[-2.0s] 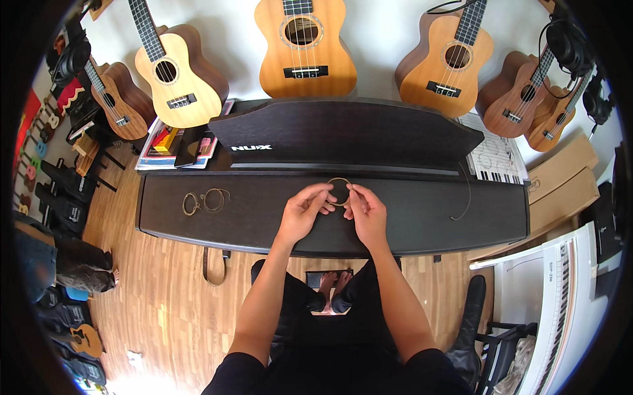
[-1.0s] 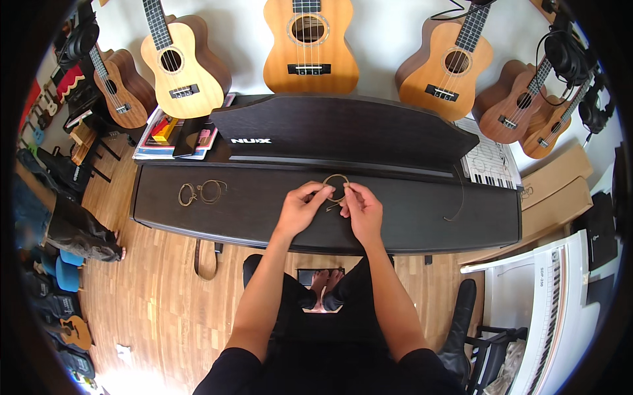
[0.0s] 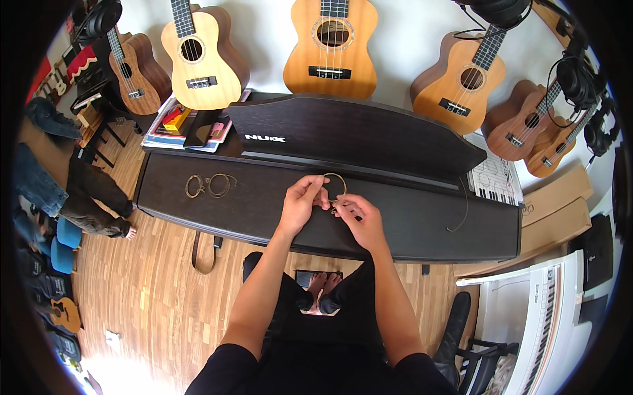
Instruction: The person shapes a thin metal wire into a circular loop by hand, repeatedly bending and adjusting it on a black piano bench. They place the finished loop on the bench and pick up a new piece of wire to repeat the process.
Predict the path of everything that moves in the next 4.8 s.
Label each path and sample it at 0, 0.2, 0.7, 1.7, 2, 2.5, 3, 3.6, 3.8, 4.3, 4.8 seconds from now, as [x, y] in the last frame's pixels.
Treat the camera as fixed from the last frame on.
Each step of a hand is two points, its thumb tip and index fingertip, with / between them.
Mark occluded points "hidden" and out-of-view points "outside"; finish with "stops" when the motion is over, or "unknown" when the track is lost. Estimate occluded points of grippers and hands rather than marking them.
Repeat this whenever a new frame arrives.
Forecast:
bronze wire string: [332, 188] [336, 191] [333, 185] [328, 186] [338, 182] [338, 186] [346, 187] [348, 186] [340, 190] [341, 188] [345, 190]
left hand: [319, 179]/[328, 182] [323, 180]/[331, 181] [322, 178]/[329, 176] [323, 177]/[329, 173] [325, 179]/[330, 176] [328, 183]/[334, 182] [333, 193]/[337, 184] [334, 192]/[338, 187] [330, 189]/[334, 186] [328, 186]/[335, 183] [334, 190]/[340, 191]
right hand: [340, 207]/[338, 200] [345, 205]/[342, 196] [342, 211]/[339, 195] [342, 208]/[339, 201] [347, 193]/[350, 186] [350, 195]/[342, 196] [360, 186]/[352, 186] [363, 186]/[357, 182] [355, 191]/[350, 185] [349, 202]/[347, 195] [348, 192]/[357, 189]

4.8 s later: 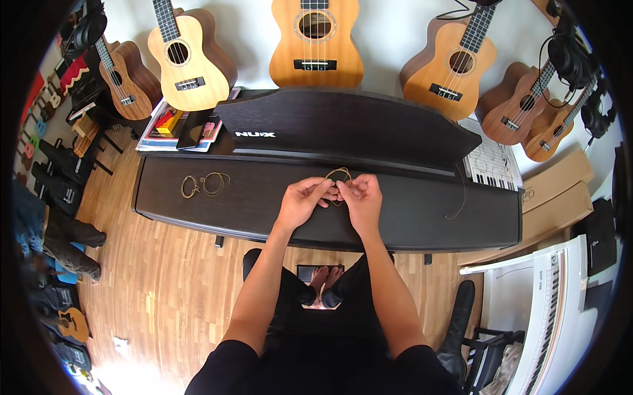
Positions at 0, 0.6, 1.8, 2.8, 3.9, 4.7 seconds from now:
bronze wire string: [338, 182] [334, 181] [333, 181] [326, 195] [341, 225] [348, 204]
left hand: [327, 182]/[333, 183] [319, 175]/[328, 179] [321, 177]/[328, 176] [326, 186]/[328, 180] [324, 214]/[339, 219] [331, 199]/[337, 195]
right hand: [341, 183]/[350, 180] [353, 181]/[350, 178] [340, 188]/[348, 176] [339, 187]/[336, 180] [358, 193]/[346, 199] [358, 186]/[347, 188]

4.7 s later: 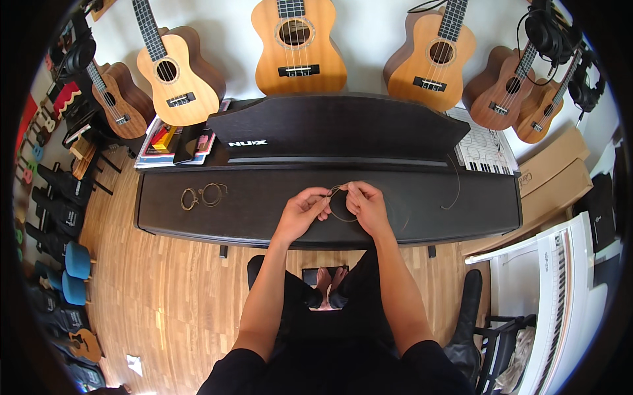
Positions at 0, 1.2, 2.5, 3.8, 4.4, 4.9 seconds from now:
bronze wire string: [343, 202] [301, 229] [339, 189] [339, 161] [327, 172] [318, 178]
left hand: [326, 200]/[332, 195] [289, 179]/[301, 177] [319, 209]/[324, 202] [299, 167]/[305, 159] [329, 185]/[332, 186] [307, 177]/[319, 181]
right hand: [351, 185]/[341, 188] [339, 199]/[334, 198] [357, 217]/[347, 219] [375, 172]/[355, 177] [353, 179]/[333, 183] [341, 202]/[334, 199]

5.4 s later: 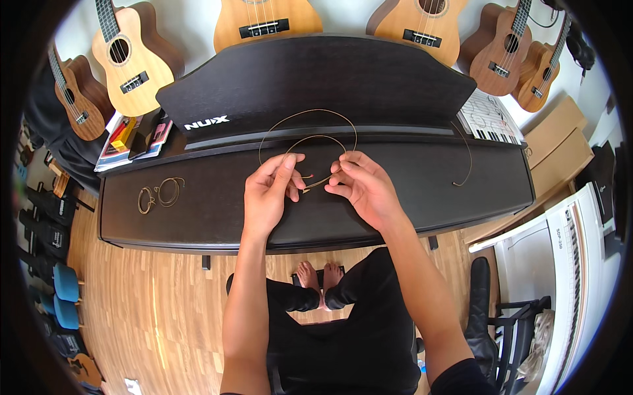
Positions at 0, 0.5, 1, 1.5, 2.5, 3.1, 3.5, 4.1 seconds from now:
bronze wire string: [310, 148] [316, 136] [322, 137] [323, 138] [328, 143] [328, 156] [344, 178] [385, 227]
left hand: [291, 160]/[302, 157] [290, 159]/[300, 157] [308, 175]/[310, 164] [322, 185]/[316, 174] [300, 165]/[307, 166] [290, 157]/[298, 155] [293, 157]/[302, 153] [269, 149]/[292, 143]
right hand: [349, 162]/[342, 159] [351, 158]/[349, 157] [361, 155]/[360, 153] [355, 155]/[353, 153] [340, 162]/[333, 157] [354, 170]/[345, 179] [387, 213]/[384, 212] [501, 178]/[486, 172]

